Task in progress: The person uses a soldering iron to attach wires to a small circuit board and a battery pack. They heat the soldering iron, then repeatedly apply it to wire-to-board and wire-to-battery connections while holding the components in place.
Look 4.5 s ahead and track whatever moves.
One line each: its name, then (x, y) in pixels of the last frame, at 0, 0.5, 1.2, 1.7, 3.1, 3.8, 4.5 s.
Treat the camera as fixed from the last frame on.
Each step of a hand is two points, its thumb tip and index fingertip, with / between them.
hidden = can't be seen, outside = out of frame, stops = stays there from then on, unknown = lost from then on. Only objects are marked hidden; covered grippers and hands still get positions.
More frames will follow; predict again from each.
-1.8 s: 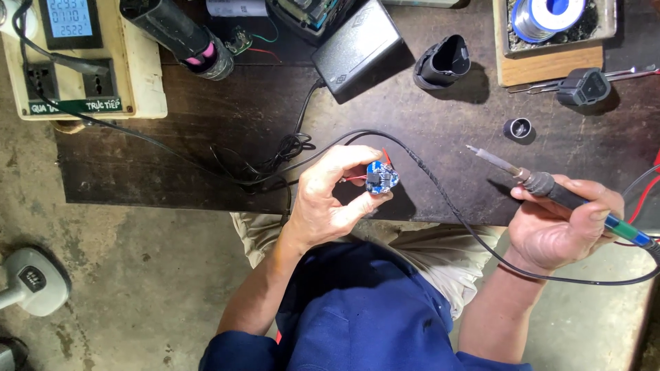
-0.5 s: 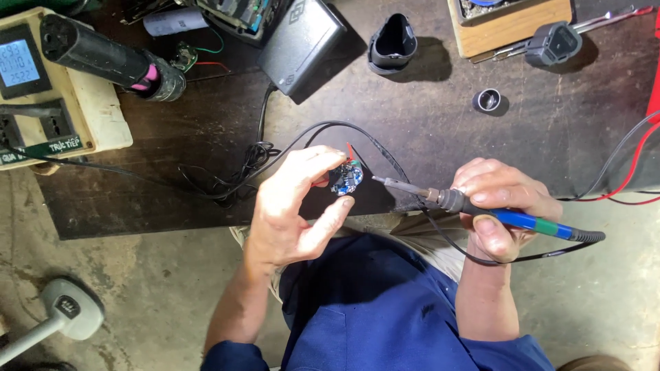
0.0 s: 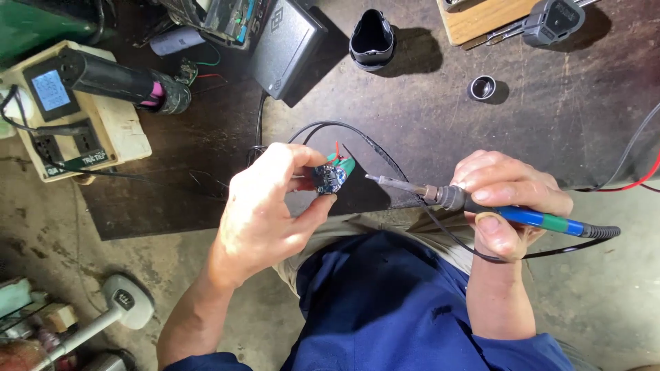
blue and green soldering iron: (474, 203) (463, 209) (455, 206) (456, 207) (451, 206) stops
right hand: (479, 211)/(479, 197) (468, 219)/(464, 208) (453, 223)/(455, 207) (455, 220)/(458, 207) (449, 222)/(453, 207) (447, 219)/(451, 212) (446, 226)/(450, 211)

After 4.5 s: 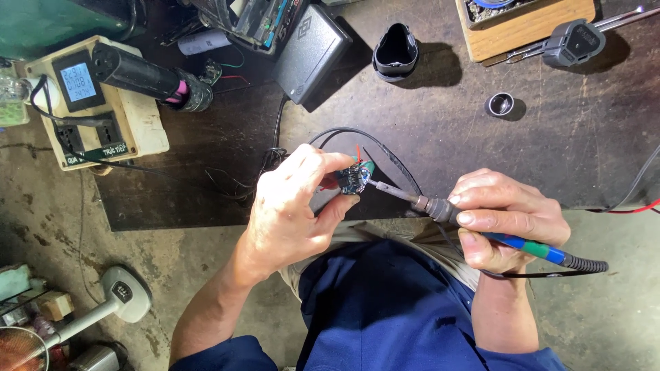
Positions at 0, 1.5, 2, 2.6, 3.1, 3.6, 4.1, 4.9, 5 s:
blue and green soldering iron: (463, 217) (466, 216) (465, 217) (466, 216) (471, 222) (467, 229) (463, 232) (519, 236) (518, 226)
left hand: (351, 190)/(352, 167) (352, 193)/(355, 165) (347, 192)/(362, 164) (353, 197)/(356, 167) (356, 199)/(356, 168) (354, 202)/(351, 170) (354, 196)/(351, 166) (364, 194)/(353, 162) (365, 192)/(351, 164)
right hand: (458, 236)/(462, 221) (460, 216)/(465, 219) (460, 217)/(464, 217) (466, 231)/(471, 216) (467, 234)/(474, 221) (461, 241)/(470, 224) (454, 241)/(463, 229) (523, 255)/(533, 236) (522, 244)/(529, 222)

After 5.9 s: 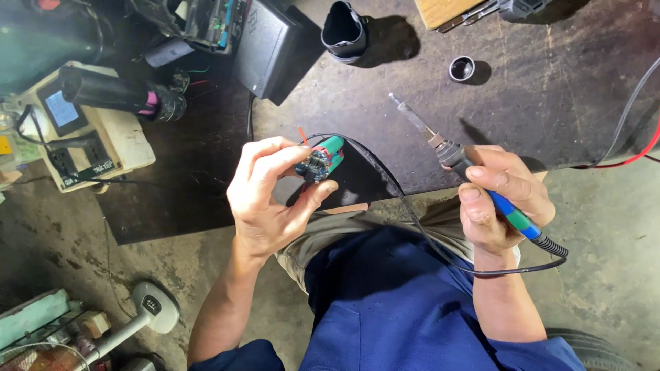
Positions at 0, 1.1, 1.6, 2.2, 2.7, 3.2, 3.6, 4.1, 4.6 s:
blue and green soldering iron: (466, 170) (468, 176) (467, 175) (467, 183) (455, 195) (451, 196) (451, 197) (457, 195) (444, 199)
green battery pack with circuit board: (322, 160) (314, 160) (321, 148) (317, 165) (313, 172) (314, 169) (316, 171) (310, 175) (308, 172)
left hand: (332, 180)/(306, 150) (295, 186)/(304, 136) (331, 160)/(323, 138) (303, 188)/(295, 145) (304, 189)/(297, 171) (308, 184)/(299, 171) (313, 194)/(269, 159) (312, 200)/(279, 159) (297, 184)/(291, 178)
right hand: (471, 189)/(476, 174) (474, 192)/(479, 176) (473, 192)/(477, 176) (472, 198)/(477, 181) (459, 206)/(463, 186) (453, 208)/(455, 189) (454, 211)/(456, 191) (461, 206)/(465, 189) (445, 210)/(447, 191)

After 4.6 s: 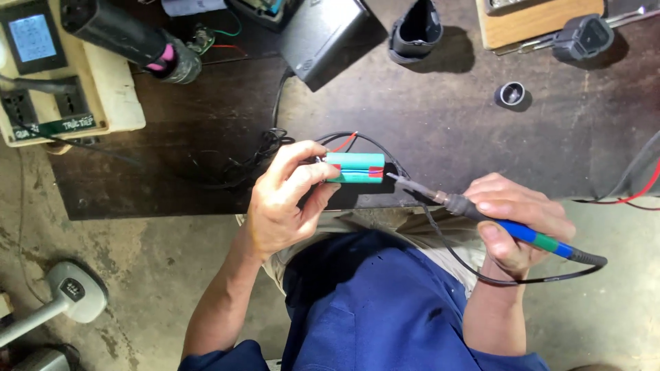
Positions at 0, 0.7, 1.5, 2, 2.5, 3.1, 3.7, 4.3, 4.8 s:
blue and green soldering iron: (482, 214) (477, 210) (475, 208) (475, 208) (474, 208) (485, 209) (505, 204) (499, 217) (493, 218)
green battery pack with circuit board: (351, 168) (359, 167) (361, 163) (360, 162) (360, 162) (360, 160) (378, 169) (385, 172) (385, 173)
left hand: (334, 180)/(332, 172) (340, 178)/(339, 172) (341, 172)/(350, 165) (338, 170)/(346, 162) (337, 171)/(346, 160) (338, 172)/(342, 165) (390, 181)/(384, 152) (374, 196)/(381, 152) (375, 193)/(382, 156)
right hand: (483, 226)/(483, 207) (474, 221)/(477, 205) (468, 221)/(481, 202) (467, 223)/(481, 205) (465, 222)/(480, 205) (481, 224)/(491, 204) (508, 219)/(514, 197) (502, 233)/(506, 211) (496, 234)/(499, 210)

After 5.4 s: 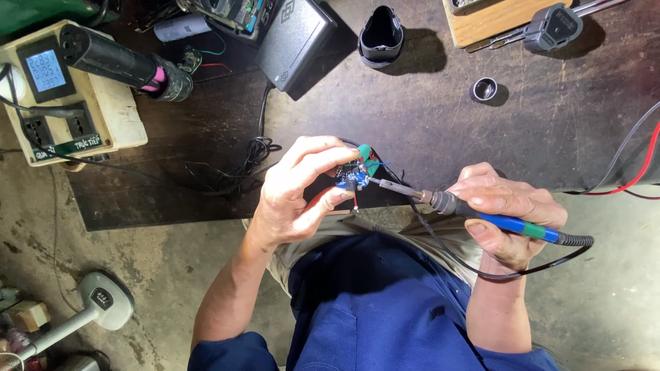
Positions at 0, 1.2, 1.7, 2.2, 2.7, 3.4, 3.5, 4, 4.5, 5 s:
blue and green soldering iron: (466, 210) (466, 214) (485, 207) (491, 201) (490, 203) (492, 203) (493, 203) (494, 204) (493, 206) (488, 206)
left hand: (347, 188)/(353, 153) (363, 189)/(351, 152) (354, 185)/(357, 148) (351, 182)/(356, 145) (353, 181)/(355, 145) (352, 178)/(359, 140) (352, 178)/(359, 141) (357, 179)/(361, 143) (359, 186)/(358, 145) (357, 176)/(360, 146)
right hand: (469, 226)/(471, 205) (464, 224)/(477, 213) (485, 220)/(494, 198) (495, 211)/(506, 187) (489, 214)/(504, 192) (492, 215)/(509, 190) (494, 216)/(509, 192) (496, 214)/(513, 192) (490, 217)/(508, 194) (489, 218)/(504, 193)

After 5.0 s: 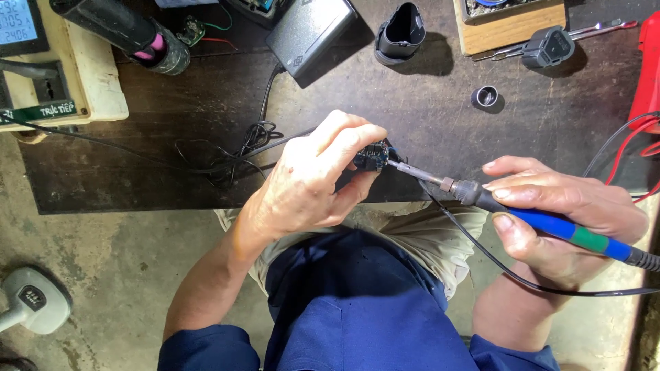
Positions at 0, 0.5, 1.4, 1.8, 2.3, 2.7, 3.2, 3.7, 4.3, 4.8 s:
blue and green soldering iron: (493, 203) (491, 206) (491, 207) (488, 208) (485, 210) (485, 208) (482, 212) stops
left hand: (370, 167)/(381, 136) (370, 164)/(379, 135) (370, 163)/(383, 135) (376, 175)/(390, 130) (380, 164)/(390, 141) (380, 162)/(392, 139) (381, 163)/(395, 137) (380, 166)/(389, 125) (381, 165)/(388, 125) (384, 165)/(395, 131)
right hand: (493, 214)/(509, 191) (491, 217)/(508, 194) (491, 218)/(505, 203) (486, 220)/(502, 199) (484, 222)/(497, 204) (486, 221)/(498, 202) (481, 223)/(495, 208) (479, 223)/(495, 209) (478, 224)/(496, 209) (482, 228)/(497, 211)

